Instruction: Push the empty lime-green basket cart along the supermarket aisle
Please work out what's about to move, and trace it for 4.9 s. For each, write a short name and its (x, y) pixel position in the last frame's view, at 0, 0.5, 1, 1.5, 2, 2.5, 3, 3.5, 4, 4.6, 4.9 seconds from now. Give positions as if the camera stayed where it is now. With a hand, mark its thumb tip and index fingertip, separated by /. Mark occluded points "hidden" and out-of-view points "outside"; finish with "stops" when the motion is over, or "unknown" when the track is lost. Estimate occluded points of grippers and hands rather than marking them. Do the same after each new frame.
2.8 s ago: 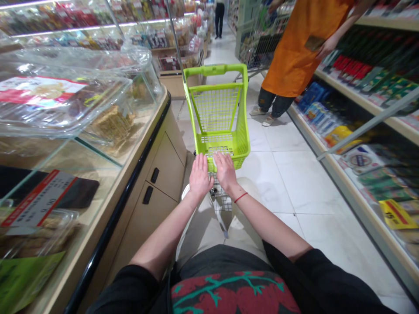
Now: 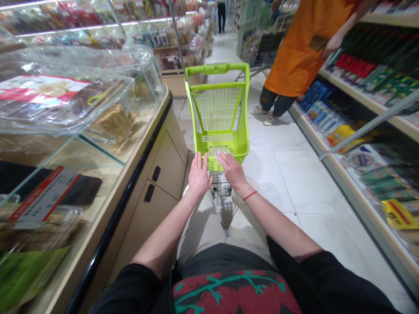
right hand: (225, 164)/(215, 156) (220, 163)/(211, 154) (245, 161)/(236, 153) (220, 166)/(212, 157) (227, 165)/(218, 156) (245, 163)/(234, 155) (216, 167)/(208, 158) (238, 165)/(229, 155) (228, 165)/(218, 157) (216, 167)/(207, 157) (236, 164)/(225, 156)

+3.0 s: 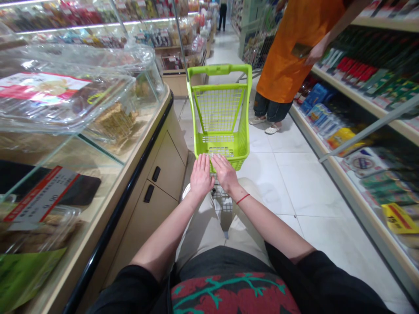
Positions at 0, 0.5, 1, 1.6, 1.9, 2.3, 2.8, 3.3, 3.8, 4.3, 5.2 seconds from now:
right hand: (216, 168)/(208, 159) (239, 166)/(229, 156) (229, 166)/(218, 158) (216, 168)/(208, 158) (236, 165)/(226, 157) (227, 167)/(219, 157) (234, 167)/(224, 158) (220, 169)/(212, 159) (245, 166)/(234, 159) (214, 169)/(205, 160) (213, 168)/(205, 159)

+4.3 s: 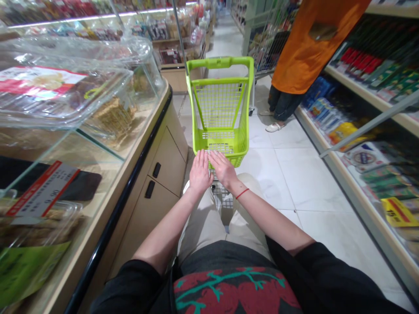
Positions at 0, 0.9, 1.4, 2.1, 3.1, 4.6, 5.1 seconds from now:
left hand: (212, 172)/(207, 152) (212, 173)/(207, 153) (206, 169)/(203, 149) (204, 168)/(202, 149) stops
right hand: (215, 165)/(205, 156) (213, 163)/(205, 155) (246, 161)/(236, 153) (214, 162)/(206, 157) (231, 163)/(221, 159) (226, 163)/(217, 160) (215, 164)/(206, 160)

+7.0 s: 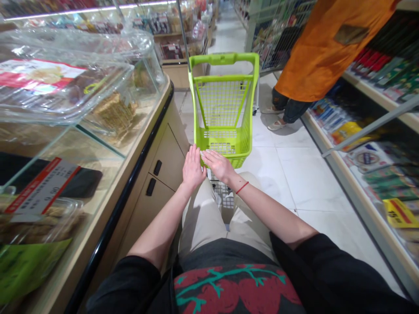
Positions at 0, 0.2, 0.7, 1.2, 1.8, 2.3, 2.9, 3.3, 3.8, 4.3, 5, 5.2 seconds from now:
left hand: (203, 166)/(199, 148) (202, 166)/(198, 147) (203, 166)/(198, 147) (202, 166)/(198, 147) (219, 175)/(221, 156) (220, 174)/(222, 157) (219, 173)/(220, 157) (227, 179)/(229, 160) (227, 179)/(228, 159) (217, 174)/(217, 154) (221, 175)/(221, 155) (223, 175)/(222, 156)
right hand: (207, 163)/(198, 158) (215, 163)/(206, 159) (231, 163)/(220, 159) (249, 161)/(238, 156) (237, 166)/(227, 160) (239, 166)/(229, 160) (251, 150)/(240, 144) (243, 163)/(230, 157) (241, 161)/(230, 153) (245, 159)/(235, 153) (240, 162)/(232, 154) (230, 165)/(222, 156)

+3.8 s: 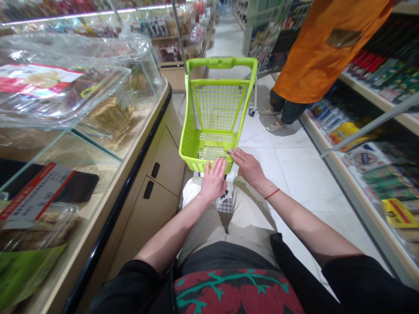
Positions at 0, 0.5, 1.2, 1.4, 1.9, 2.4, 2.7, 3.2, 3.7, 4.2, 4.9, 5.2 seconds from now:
lime-green basket cart: (215, 115) (217, 115) (219, 115) (219, 115) (221, 114) (222, 114) stops
left hand: (225, 181)/(226, 161) (215, 176)/(215, 156) (219, 177)/(219, 157) (221, 177)/(220, 158) (215, 176)/(216, 156) (217, 175)/(218, 156) (219, 174)/(221, 155) (216, 172)/(216, 153) (213, 172)/(213, 152) stops
right hand: (239, 162)/(228, 155) (242, 161)/(233, 155) (237, 164)/(229, 156) (228, 167)/(219, 158) (242, 162)/(234, 151) (225, 164)/(218, 152) (248, 158)/(242, 146) (234, 162)/(225, 150) (228, 160)/(223, 149) (239, 160)/(231, 149) (227, 164)/(218, 152) (247, 160)/(240, 148)

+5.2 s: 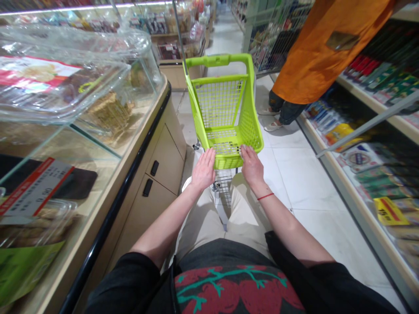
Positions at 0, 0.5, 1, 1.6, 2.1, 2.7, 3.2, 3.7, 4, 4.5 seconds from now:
lime-green basket cart: (225, 113) (224, 112) (222, 112) (218, 113) stops
right hand: (246, 158)/(239, 146) (229, 160)/(221, 151) (236, 160)/(227, 148) (248, 157)/(240, 146) (231, 159)/(223, 149) (212, 160)/(205, 150) (239, 159)/(231, 145) (235, 159)/(226, 147) (238, 158)/(231, 145) (229, 159)/(220, 149)

